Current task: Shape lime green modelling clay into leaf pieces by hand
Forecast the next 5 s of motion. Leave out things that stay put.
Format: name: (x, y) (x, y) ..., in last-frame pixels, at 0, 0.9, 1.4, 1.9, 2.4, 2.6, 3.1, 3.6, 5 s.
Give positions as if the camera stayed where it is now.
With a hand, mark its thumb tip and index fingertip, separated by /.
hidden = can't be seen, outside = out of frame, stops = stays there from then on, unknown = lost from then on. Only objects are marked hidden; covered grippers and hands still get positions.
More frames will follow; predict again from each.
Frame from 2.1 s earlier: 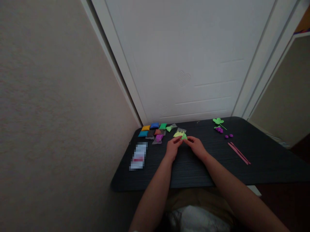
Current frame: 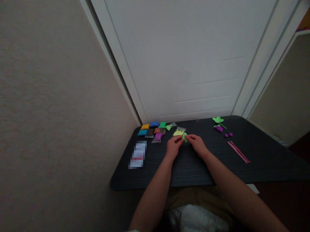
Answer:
left hand: (184, 141)/(183, 136) (181, 139)/(181, 135) (180, 138)/(180, 135) (180, 138)/(180, 134) (181, 138)/(181, 135) (180, 138)/(181, 135) (181, 138)/(181, 135) (180, 138)/(181, 135) (178, 136)/(180, 136)
right hand: (187, 137)/(184, 138) (184, 141)/(182, 139) stops

